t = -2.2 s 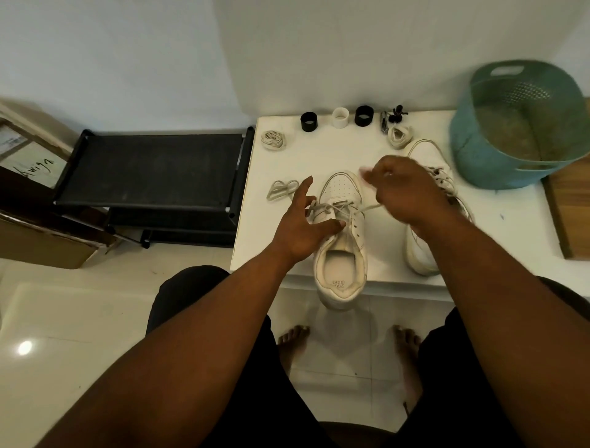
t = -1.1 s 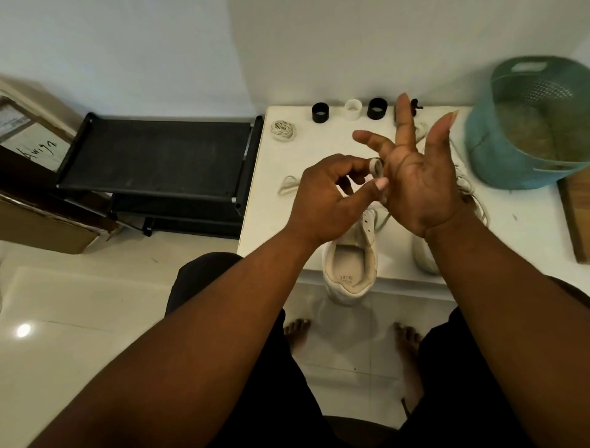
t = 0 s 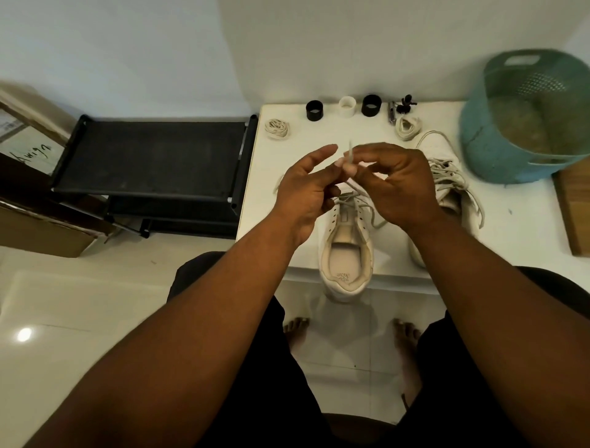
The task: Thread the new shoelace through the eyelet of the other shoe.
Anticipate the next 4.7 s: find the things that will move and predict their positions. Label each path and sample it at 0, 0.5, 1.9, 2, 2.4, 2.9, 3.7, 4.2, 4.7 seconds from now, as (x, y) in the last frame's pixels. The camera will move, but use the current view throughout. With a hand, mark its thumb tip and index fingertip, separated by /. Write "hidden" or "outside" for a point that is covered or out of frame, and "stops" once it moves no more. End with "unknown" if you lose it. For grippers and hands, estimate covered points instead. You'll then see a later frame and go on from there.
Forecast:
white sneaker: (347, 233) (348, 233) (349, 234) (350, 234) (351, 234) (351, 235) (351, 244) (359, 327) (359, 327)
off-white shoelace: (355, 196) (354, 201) (338, 203) (339, 203) (337, 202) (338, 201) (322, 204) (311, 208) (334, 206)
left hand: (343, 166)/(339, 151) (336, 218)/(331, 220) (305, 171)/(309, 173) (300, 164)/(303, 166) (316, 180)/(320, 194) (329, 209)/(315, 222) (263, 142)/(273, 163) (315, 177)/(321, 194) (321, 181)/(329, 192)
right hand: (348, 162)/(344, 156) (347, 174)/(346, 173) (344, 228)/(341, 170) (342, 230)/(342, 165) (342, 229)/(343, 164) (342, 228)/(343, 166) (340, 227)/(344, 175) (302, 225)/(317, 209) (351, 210)/(345, 203)

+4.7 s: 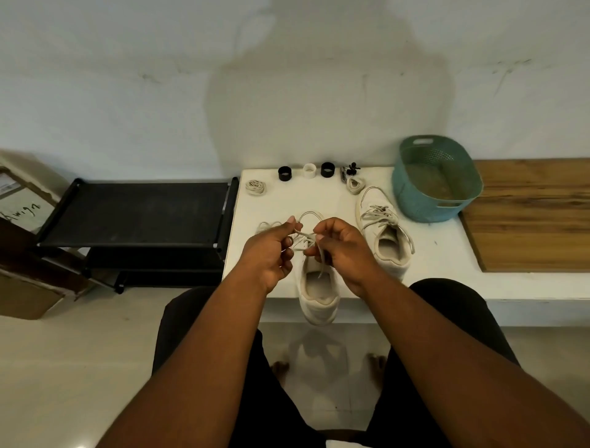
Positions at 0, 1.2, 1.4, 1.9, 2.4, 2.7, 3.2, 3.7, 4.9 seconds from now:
off-white shoelace: (305, 237) (313, 246) (315, 244) (315, 240) (316, 240) (318, 240) (316, 245) (318, 243) (313, 242)
left hand: (294, 220)/(301, 228) (311, 235)/(313, 243) (309, 241)/(309, 246) (318, 247)/(315, 259) (318, 244)/(318, 257) (321, 242)/(321, 255) (321, 259)/(320, 251) (325, 267)/(304, 230) (312, 261)/(276, 222)
right hand: (318, 240)/(312, 235) (315, 238)/(322, 231) (314, 261)/(323, 244) (335, 254)/(331, 245) (329, 253)/(328, 245) (334, 249)/(330, 250) (331, 247)/(329, 251) (353, 224)/(352, 223) (329, 241)/(340, 246)

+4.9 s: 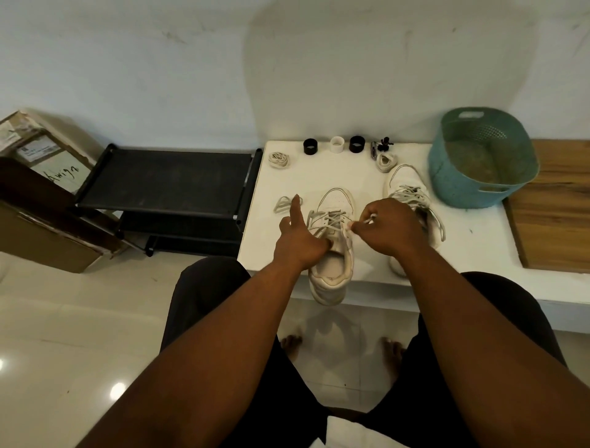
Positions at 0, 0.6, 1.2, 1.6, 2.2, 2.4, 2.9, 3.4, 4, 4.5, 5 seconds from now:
off-white shoelace: (333, 220) (336, 219) (346, 225) (361, 227) (339, 215) (333, 220) (335, 216) (328, 219) (328, 218) (328, 218) (326, 225)
left hand: (330, 240)/(296, 196) (328, 237)/(294, 197) (333, 191)/(338, 192) (364, 218)/(357, 201) (322, 207)/(328, 206) (333, 208)/(333, 204) (330, 246)/(318, 245) (314, 243)/(316, 243) (315, 242)/(316, 243) (318, 234)/(316, 241) (293, 199)/(296, 204)
right hand: (350, 221)/(361, 227) (371, 206)/(372, 216) (388, 171)/(386, 144) (424, 165)/(406, 148) (361, 198)/(357, 195) (335, 205)/(325, 204) (348, 206)/(351, 212) (331, 232)/(329, 234) (330, 232)/(328, 234) (330, 237)/(324, 234) (339, 249)/(358, 205)

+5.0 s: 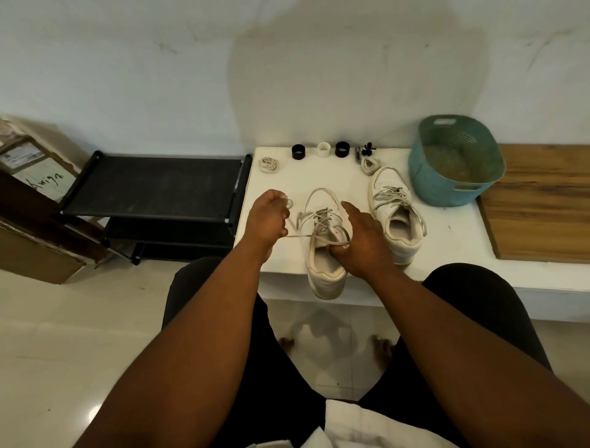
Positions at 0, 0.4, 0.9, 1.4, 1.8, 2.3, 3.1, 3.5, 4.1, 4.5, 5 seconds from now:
off-white shoelace: (317, 224) (318, 221) (311, 221) (311, 221) (316, 221) (315, 210) (324, 220) (320, 207) (324, 214) (322, 220) (327, 220)
left hand: (285, 200)/(288, 205) (303, 215)/(304, 227) (230, 173)/(233, 186) (279, 227)/(278, 236) (299, 232)/(296, 209) (304, 183)/(319, 167) (341, 183)/(341, 196) (289, 186)/(282, 187) (324, 202)/(322, 207) (322, 210)/(323, 211) (324, 215)/(325, 217)
right hand: (330, 247)/(346, 205) (329, 249)/(349, 205) (328, 246)/(348, 206) (327, 248)/(343, 209) (323, 247)/(332, 200) (333, 208)/(324, 197) (324, 206)/(324, 209) (345, 184)/(345, 190) (327, 199)/(331, 196) (322, 214)/(338, 207) (334, 214)/(336, 208)

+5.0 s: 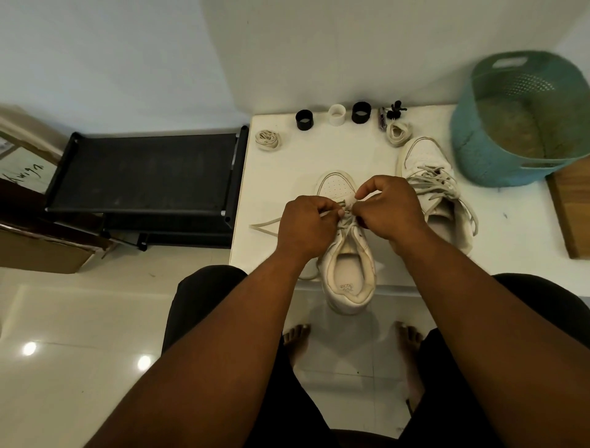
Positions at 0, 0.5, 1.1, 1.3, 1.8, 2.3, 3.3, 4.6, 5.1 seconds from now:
off-white shoelace: (343, 216) (345, 214) (345, 211) (339, 213) (341, 213) (344, 210) (341, 210) (353, 209) (339, 210)
left hand: (339, 210)/(341, 212) (341, 211)/(342, 210) (336, 215)/(335, 193) (351, 253)/(332, 177) (339, 227)/(299, 180) (342, 226)/(308, 176) (333, 236)/(310, 183) (353, 189)/(353, 192) (340, 207)/(321, 206)
right hand: (352, 210)/(354, 201) (358, 214)/(353, 200) (375, 187)/(367, 183) (391, 173)/(385, 160) (366, 208)/(372, 215) (399, 150)/(386, 163) (422, 144)/(419, 167) (356, 164)/(351, 139) (347, 203)/(342, 204)

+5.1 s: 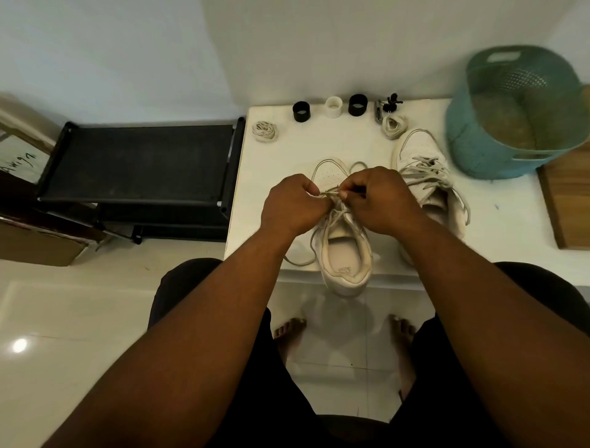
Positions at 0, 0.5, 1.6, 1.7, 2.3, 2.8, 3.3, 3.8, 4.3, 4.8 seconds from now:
off-white shoelace: (335, 199) (331, 204) (327, 203) (324, 204) (322, 199) (329, 199) (324, 193) (318, 195) (318, 190) (333, 192)
left hand: (336, 196)/(316, 194) (318, 209)/(302, 184) (285, 166)/(288, 169) (302, 180)/(303, 182) (272, 138)/(284, 147) (313, 208)/(296, 220) (268, 129)/(278, 142) (244, 115)/(238, 110) (320, 156)/(312, 163) (331, 154)/(323, 147)
right hand: (342, 192)/(337, 193) (339, 204)/(331, 201) (335, 238)/(330, 166) (334, 238)/(334, 160) (331, 230)/(338, 161) (345, 202)/(352, 153) (344, 201)/(347, 161) (334, 212)/(344, 164) (318, 170)/(316, 192) (312, 197)/(311, 194)

